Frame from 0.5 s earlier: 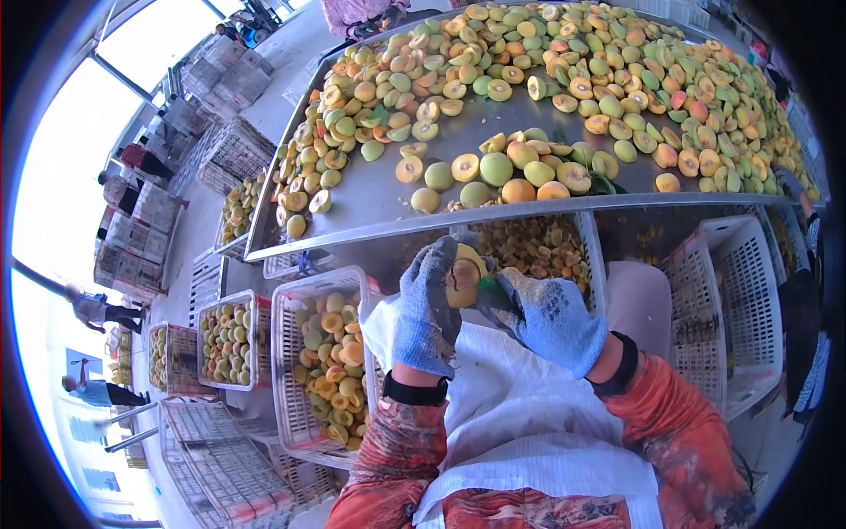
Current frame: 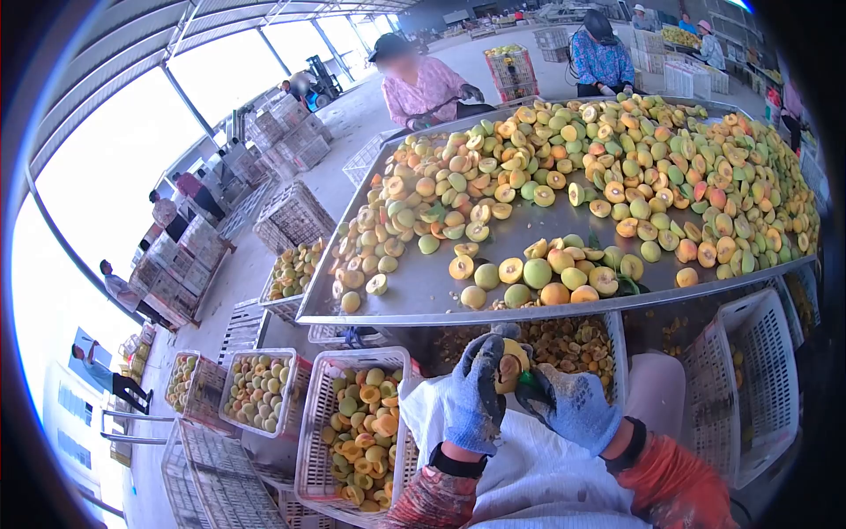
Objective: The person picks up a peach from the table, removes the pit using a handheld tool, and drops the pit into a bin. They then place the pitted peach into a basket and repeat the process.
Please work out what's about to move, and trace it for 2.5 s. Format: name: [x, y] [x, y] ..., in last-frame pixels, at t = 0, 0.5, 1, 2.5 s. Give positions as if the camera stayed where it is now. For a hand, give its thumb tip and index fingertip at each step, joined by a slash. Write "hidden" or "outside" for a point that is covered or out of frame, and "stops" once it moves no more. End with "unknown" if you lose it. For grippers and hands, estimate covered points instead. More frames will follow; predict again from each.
yellow peach half: [510, 365] [516, 379] [510, 373] [549, 390]
green-handled pitting tool: [527, 381] [536, 391] [528, 384] [572, 360]
left hand: [513, 365]/[507, 341] [508, 360]/[512, 345] [499, 359]/[510, 338] [546, 360]/[554, 350]
right hand: [523, 400]/[535, 380] [530, 411]/[532, 391] [520, 402]/[528, 404] [570, 375]/[573, 343]

